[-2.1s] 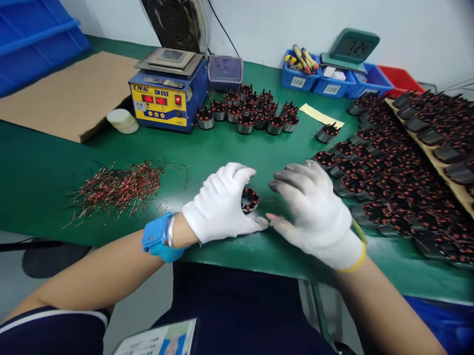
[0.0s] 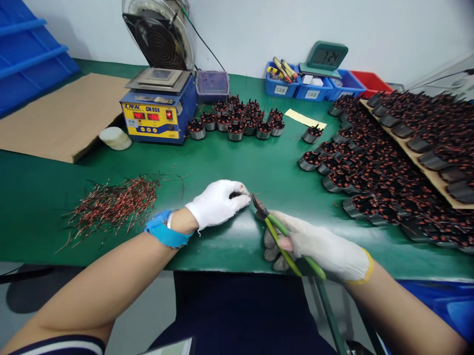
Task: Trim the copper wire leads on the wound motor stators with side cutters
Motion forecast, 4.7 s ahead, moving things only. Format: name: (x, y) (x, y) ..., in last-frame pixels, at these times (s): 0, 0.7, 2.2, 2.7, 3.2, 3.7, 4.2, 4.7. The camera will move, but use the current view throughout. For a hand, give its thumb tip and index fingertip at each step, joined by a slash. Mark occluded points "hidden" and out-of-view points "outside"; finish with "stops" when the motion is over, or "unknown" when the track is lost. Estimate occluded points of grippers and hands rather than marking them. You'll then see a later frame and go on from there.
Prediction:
green-handled side cutters: (280, 235) (277, 229) (334, 169) (309, 185) (310, 201) stops
copper-wound motor stator: (264, 130) (264, 130) (264, 130) (253, 152) (240, 180) (229, 190) (235, 202) (233, 199)
left hand: (251, 199)/(248, 206) (250, 200)/(247, 207) (336, 127)/(330, 118) (280, 138)/(278, 129) (246, 187)/(243, 183) (231, 198)/(229, 193) (234, 208)/(235, 203) (233, 207)/(235, 204)
right hand: (275, 241)/(265, 228) (270, 236)/(266, 227) (310, 189)/(328, 152) (302, 200)/(306, 185) (293, 158)/(305, 147) (294, 137)/(299, 128) (323, 146)/(324, 127) (318, 119)/(332, 104)

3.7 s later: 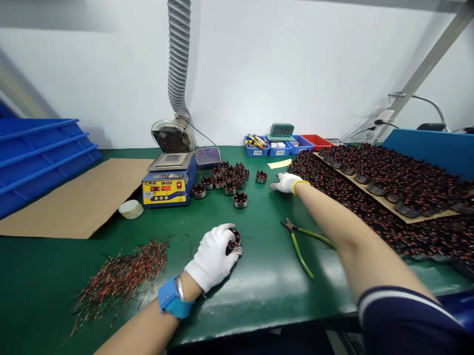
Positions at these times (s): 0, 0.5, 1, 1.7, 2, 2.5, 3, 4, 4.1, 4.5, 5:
copper-wound motor stator: (233, 242) (239, 252) (238, 250) (238, 251) (239, 251) (239, 250) (238, 252) (239, 248) (239, 248) (241, 253) (240, 256)
left hand: (235, 249)/(233, 244) (240, 258)/(240, 253) (239, 258)/(240, 254) (245, 258)/(239, 256) (245, 259)/(239, 257) (244, 260)/(239, 256) (241, 262)/(240, 256) (239, 266)/(237, 239) (240, 267)/(235, 229) (249, 262)/(239, 228) (240, 271)/(225, 249)
right hand: (275, 187)/(277, 180) (299, 190)/(295, 176) (289, 172)/(295, 161) (315, 202)/(318, 188) (304, 190)/(312, 174) (291, 186)/(297, 168) (282, 187)/(282, 180) unknown

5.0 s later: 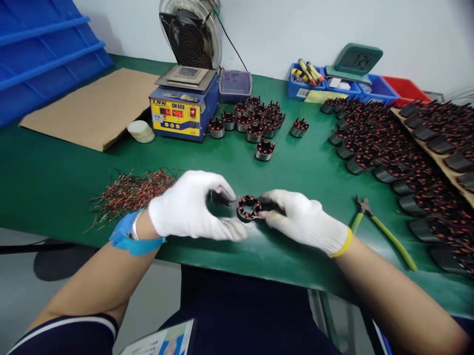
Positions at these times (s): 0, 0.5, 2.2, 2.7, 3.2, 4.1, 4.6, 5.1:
copper-wound motor stator: (249, 208) (252, 207) (251, 208) (254, 209) (251, 207) (258, 211) (255, 215) (256, 221)
left hand: (248, 226)/(235, 197) (263, 231)/(258, 187) unknown
right hand: (265, 210)/(260, 202) (258, 208)/(263, 196) (264, 215)/(261, 204) (292, 219)/(285, 201) (268, 214)/(264, 213) (271, 207)/(265, 201) (271, 212)/(265, 215) (277, 225)/(273, 225)

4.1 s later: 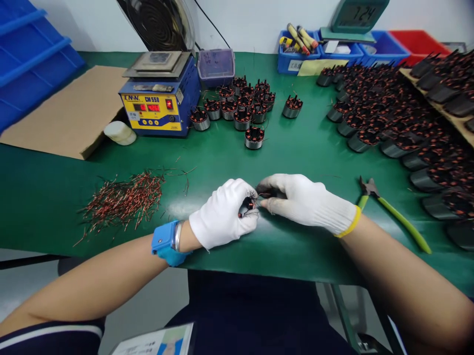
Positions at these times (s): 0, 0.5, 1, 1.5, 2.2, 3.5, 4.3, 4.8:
copper-wound motor stator: (249, 206) (247, 211) (247, 217) (246, 215) (247, 217) (246, 211) (250, 205) (249, 204)
left hand: (251, 212)/(253, 202) (253, 217)/(253, 201) (252, 224)/(252, 215) (251, 220)/(254, 212) (257, 230)/(254, 212) (250, 216)/(255, 206) (244, 253)/(255, 218) unknown
right hand: (263, 200)/(257, 194) (263, 206)/(258, 209) (270, 219)/(267, 219) (248, 222)/(262, 230) (254, 220)/(262, 230) (250, 218)/(258, 227) (266, 203)/(271, 218) (263, 213)/(265, 220)

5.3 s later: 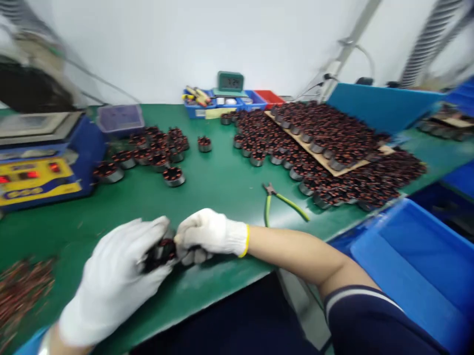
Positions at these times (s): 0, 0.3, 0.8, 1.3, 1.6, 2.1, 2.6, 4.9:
green-handled side cutters: (276, 200) (276, 200) (299, 204) (271, 205) (274, 200) (223, 252) (224, 245) (293, 194)
copper-wound motor stator: (159, 253) (168, 238) (166, 239) (165, 239) (164, 240) (165, 239) (165, 240) hidden
left hand: (172, 254)/(170, 228) (185, 242)/(176, 217) unknown
right hand: (178, 242)/(180, 253) (191, 236)/(183, 217) (245, 212)/(255, 196) (280, 228)/(270, 199) (270, 216)/(269, 193) (198, 273)/(180, 251) (194, 264)/(184, 240) (307, 206)/(300, 173)

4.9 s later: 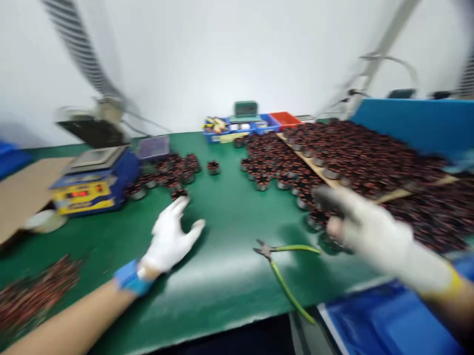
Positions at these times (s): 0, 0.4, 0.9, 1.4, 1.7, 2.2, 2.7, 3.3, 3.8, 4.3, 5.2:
copper-wound motor stator: (179, 195) (182, 194) (174, 267) (178, 273) (166, 275) (175, 259) (164, 265) (167, 263) (166, 258) (170, 270) (169, 272)
left hand: (200, 223)/(187, 200) (190, 194)/(179, 188) (175, 290)/(153, 221) (175, 295)/(179, 241) (170, 292)/(168, 230) (178, 278)/(174, 242) (170, 279)/(168, 228) (161, 287)/(167, 272) (171, 267)/(162, 238) (169, 285)/(167, 231) (165, 292)/(170, 231)
right hand: (300, 249)/(289, 209) (266, 254)/(256, 234) (183, 232)/(203, 241) (189, 297)/(196, 273) (190, 288)/(200, 259) (175, 323)/(186, 320) (159, 251)/(164, 265) (174, 258)/(186, 267) (178, 247)/(190, 256) (190, 244)/(187, 235) (194, 254)/(201, 258)

